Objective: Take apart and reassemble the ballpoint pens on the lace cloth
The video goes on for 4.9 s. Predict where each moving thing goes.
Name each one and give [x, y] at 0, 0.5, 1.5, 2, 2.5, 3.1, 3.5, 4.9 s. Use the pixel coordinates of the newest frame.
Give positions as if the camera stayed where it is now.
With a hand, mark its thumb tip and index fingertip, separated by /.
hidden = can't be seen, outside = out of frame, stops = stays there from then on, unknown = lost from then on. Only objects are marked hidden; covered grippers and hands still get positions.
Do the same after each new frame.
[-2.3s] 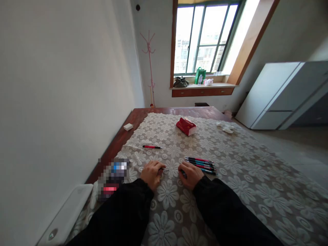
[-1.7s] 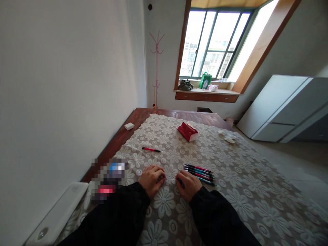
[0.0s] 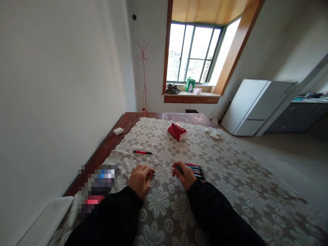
blue ballpoint pen: [178, 169] [176, 176] [170, 176] [169, 178] [169, 180] [179, 172] [182, 168] [173, 186]
left hand: [151, 173]/[154, 174] [151, 173]/[154, 173] [156, 177]/[158, 177] [158, 178]/[161, 179] [158, 179]/[162, 180] [151, 173]/[153, 173] [149, 172]/[151, 172] [165, 185]/[165, 183]
right hand: [174, 170]/[173, 169] [174, 170]/[172, 167] [170, 177]/[166, 176] [169, 181]/[167, 179] [168, 181]/[166, 180] [174, 172]/[172, 172] [174, 180]/[170, 182] [166, 183]/[166, 184]

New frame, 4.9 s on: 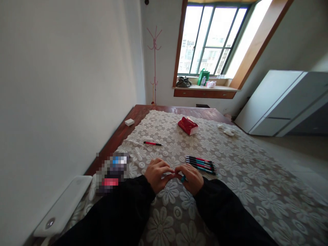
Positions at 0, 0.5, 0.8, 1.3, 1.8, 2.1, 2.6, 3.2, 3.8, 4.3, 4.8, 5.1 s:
blue ballpoint pen: [182, 178] [181, 171] [180, 169] [178, 173] [180, 168] [180, 167] [180, 167] [180, 167] [182, 165] [190, 162] [185, 164] [182, 165]
thin white ink refill: hidden [175, 176] [175, 176] [175, 176] [175, 176] [175, 176] [175, 176] [175, 176] [175, 176] [177, 175] [173, 162] [171, 162]
left hand: [175, 176]/[174, 173] [173, 172]/[173, 172] [172, 172]/[173, 172] [175, 176]/[172, 174] [116, 160]/[119, 152] [109, 168]/[113, 156] [105, 171]/[108, 160] [107, 172]/[111, 161] [111, 173]/[117, 161] [167, 178]/[169, 174] [162, 167]/[162, 168] [160, 167]/[161, 168]
right hand: [176, 174]/[176, 175] [182, 174]/[177, 166] [181, 171]/[177, 168] [177, 174]/[174, 174] [182, 168]/[178, 161] [182, 168]/[178, 161] [182, 168]/[178, 162] [181, 168]/[178, 163] [182, 166]/[179, 163] [193, 159]/[191, 156] [185, 166]/[182, 166] [183, 166]/[180, 166]

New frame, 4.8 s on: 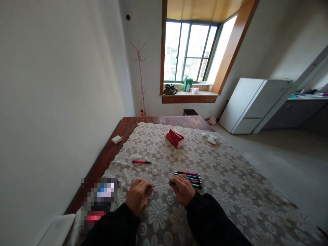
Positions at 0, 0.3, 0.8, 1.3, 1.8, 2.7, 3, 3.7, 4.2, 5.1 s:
blue ballpoint pen: [173, 184] [170, 185] hidden hidden hidden hidden hidden hidden hidden [164, 195]
black pen tip section: hidden hidden hidden hidden [149, 189] [150, 189] [151, 189] [153, 191] [153, 194] [157, 196]
right hand: [173, 186]/[170, 186] [171, 186]/[168, 186] [164, 191]/[164, 190] [162, 191]/[165, 195] [163, 194]/[165, 196] [164, 195]/[164, 196] [163, 195]/[164, 197] [167, 189]/[167, 192] [166, 190]/[167, 193] [164, 195]/[164, 195]

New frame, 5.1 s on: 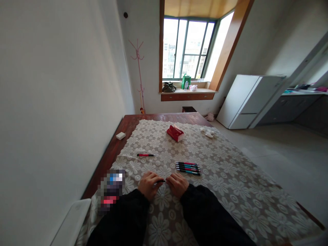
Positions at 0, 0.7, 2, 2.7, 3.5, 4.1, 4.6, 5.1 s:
blue ballpoint pen: [168, 181] [167, 183] [164, 183] [165, 182] [188, 174] [190, 176] stops
red ballpoint pen: [146, 155] [146, 155] [146, 155] [146, 155] [147, 155] [164, 169] [163, 175] [165, 184]
left hand: [162, 182]/[163, 180] [163, 184]/[165, 182] [161, 181]/[161, 183] [161, 180]/[161, 181] [147, 160]/[149, 154] [163, 173]/[164, 171] [158, 176]/[160, 172] [161, 180]/[159, 188]
right hand: [167, 181]/[167, 181] [168, 183]/[167, 184] [168, 182]/[170, 185] [169, 181]/[172, 185] [189, 172]/[189, 173] [165, 175]/[164, 173] [164, 177]/[162, 174] [170, 188]/[167, 187]

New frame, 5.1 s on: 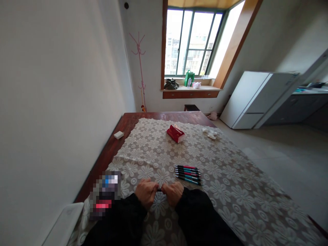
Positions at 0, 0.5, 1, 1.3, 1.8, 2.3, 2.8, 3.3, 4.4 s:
red ballpoint pen: [162, 190] [162, 191] [161, 194] [160, 194] [162, 196] [162, 194] [163, 193] [163, 193] [171, 185]
left hand: [158, 186]/[156, 194] [158, 188]/[156, 194] [159, 192]/[160, 191] [158, 190]/[156, 198] [159, 195]/[158, 199] [158, 189]/[157, 192] [160, 191]/[159, 190] [157, 187]/[156, 192] [151, 186]/[155, 183]
right hand: [167, 194]/[164, 192] [163, 192]/[164, 193] [164, 190]/[166, 191] [162, 194]/[165, 195] [164, 195]/[167, 194] [163, 192]/[164, 191] [163, 192]/[163, 189] [163, 190]/[163, 190] [172, 182]/[170, 183]

